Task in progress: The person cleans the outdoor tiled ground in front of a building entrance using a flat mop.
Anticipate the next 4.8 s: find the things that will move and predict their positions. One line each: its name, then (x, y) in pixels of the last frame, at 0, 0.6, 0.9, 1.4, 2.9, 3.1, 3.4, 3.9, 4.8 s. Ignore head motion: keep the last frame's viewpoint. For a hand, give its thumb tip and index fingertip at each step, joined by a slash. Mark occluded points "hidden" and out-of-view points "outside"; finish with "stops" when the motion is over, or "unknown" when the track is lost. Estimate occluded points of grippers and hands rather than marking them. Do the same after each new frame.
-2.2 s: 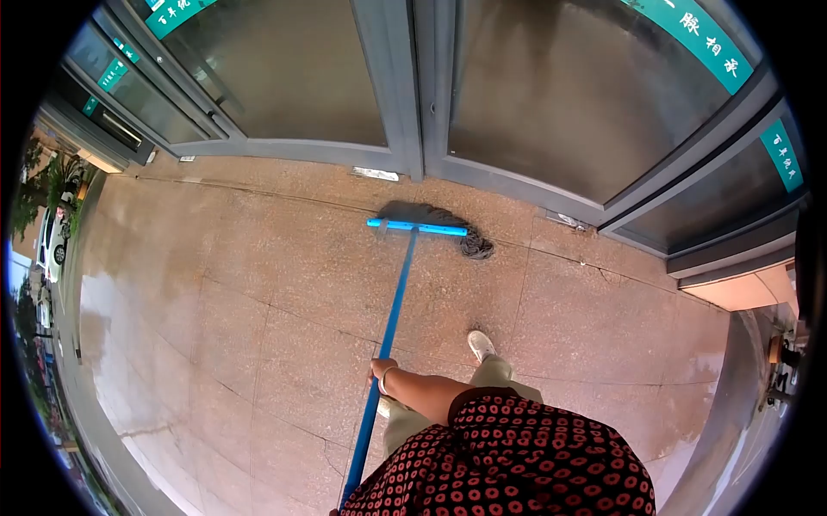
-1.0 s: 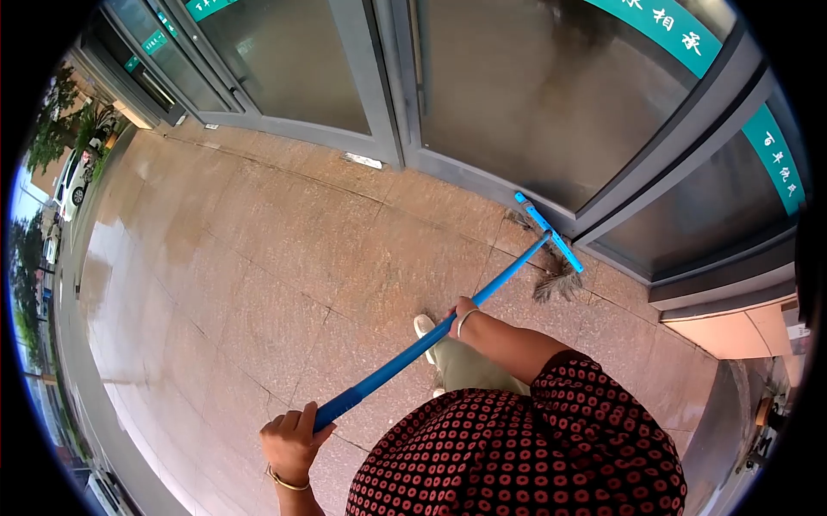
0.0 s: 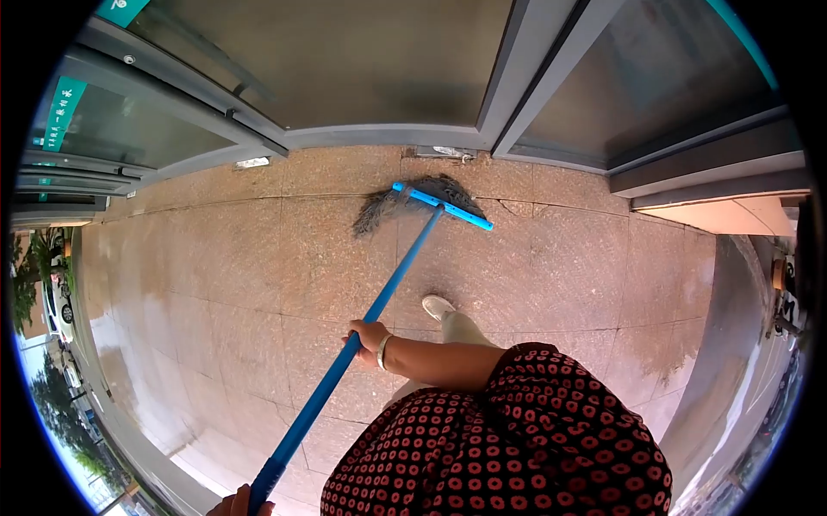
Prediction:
blue-handled mop with gray strings: (393, 281) (442, 367) (455, 401) (472, 444) (687, 350) (677, 366) (695, 350) (716, 328) (743, 340)
left hand: (271, 503)/(248, 487) outside unknown
right hand: (353, 323)/(354, 329) (399, 387)/(401, 393) unknown

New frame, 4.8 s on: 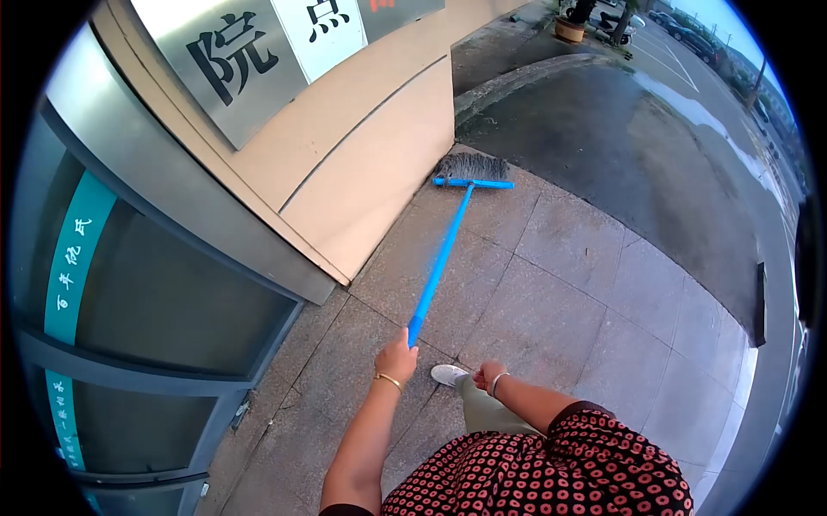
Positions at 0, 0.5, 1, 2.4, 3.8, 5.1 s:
blue-handled mop with gray strings: (448, 240) (466, 330) (479, 414) (655, 337) (765, 352) hidden

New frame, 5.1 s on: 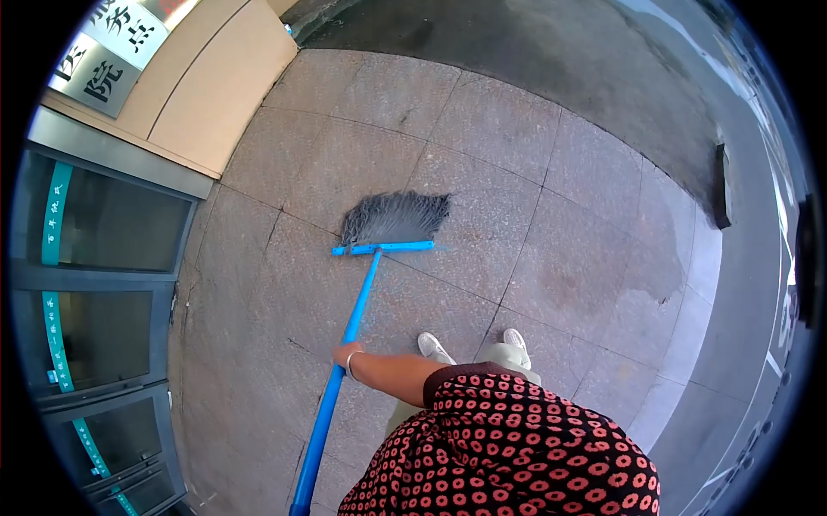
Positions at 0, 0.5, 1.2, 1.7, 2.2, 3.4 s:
blue-handled mop with gray strings: hidden hidden (686, 354) (681, 378) (648, 407) (754, 326)

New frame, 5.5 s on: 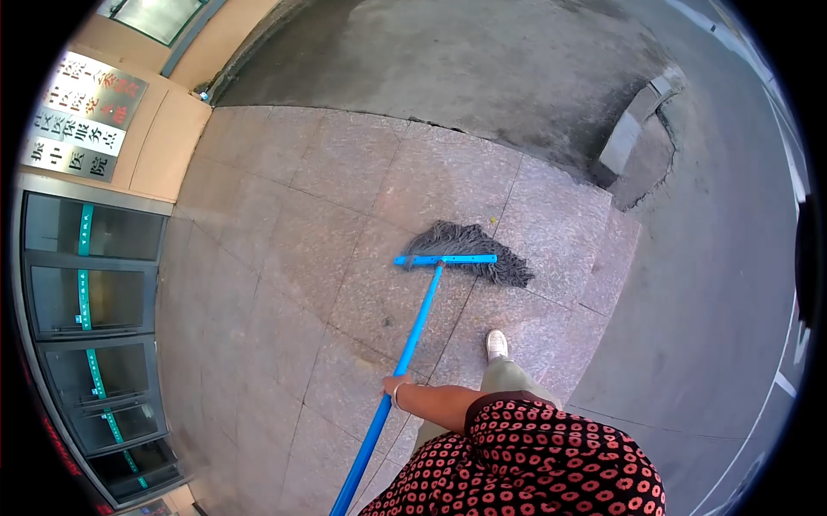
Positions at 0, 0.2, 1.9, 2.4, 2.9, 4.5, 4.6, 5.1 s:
blue-handled mop with gray strings: hidden (439, 274) hidden hidden (365, 470) hidden outside (323, 476)

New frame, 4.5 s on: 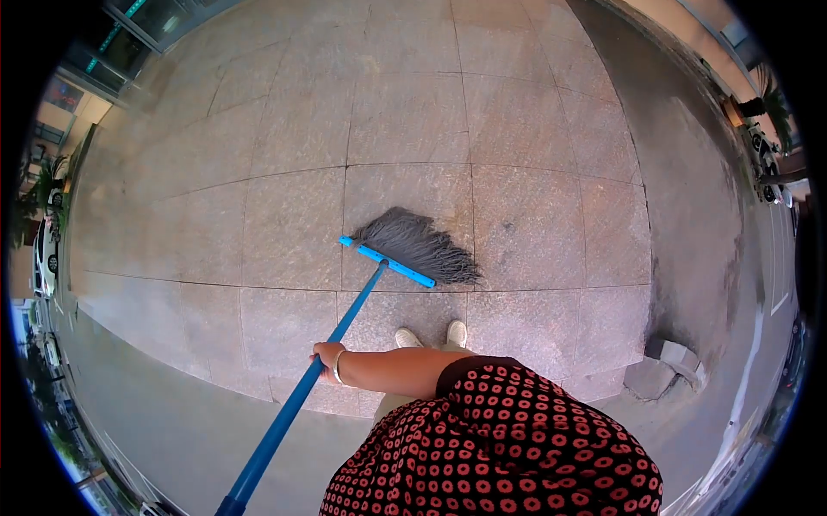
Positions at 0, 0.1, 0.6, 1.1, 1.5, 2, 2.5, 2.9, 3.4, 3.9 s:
blue-handled mop with gray strings: hidden (354, 316) (528, 277) (508, 327) (327, 314) (369, 336) (462, 401) (325, 369) (273, 305) (238, 252)

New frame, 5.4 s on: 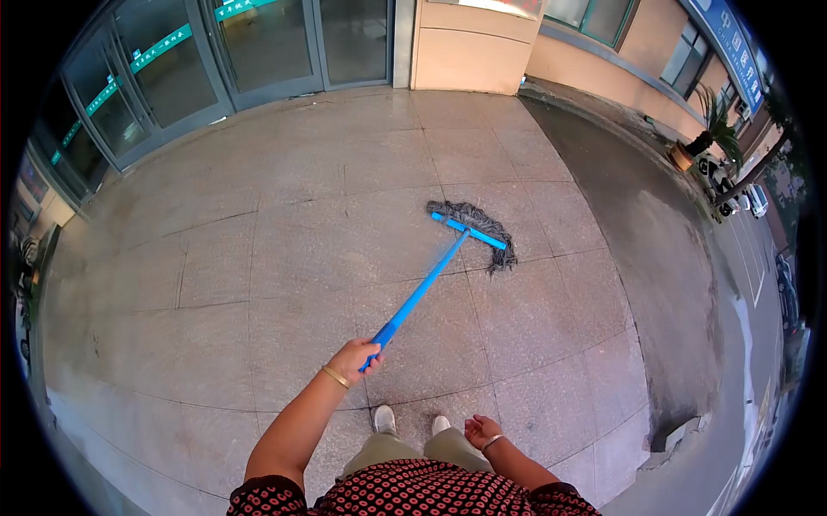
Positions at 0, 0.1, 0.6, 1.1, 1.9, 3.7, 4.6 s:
blue-handled mop with gray strings: (428, 281) (417, 286) hidden hidden (347, 159) hidden (240, 126)
left hand: (377, 347)/(379, 349) (350, 368)/(355, 365) unknown
right hand: (478, 415)/(474, 417) (464, 390)/(460, 393) unknown

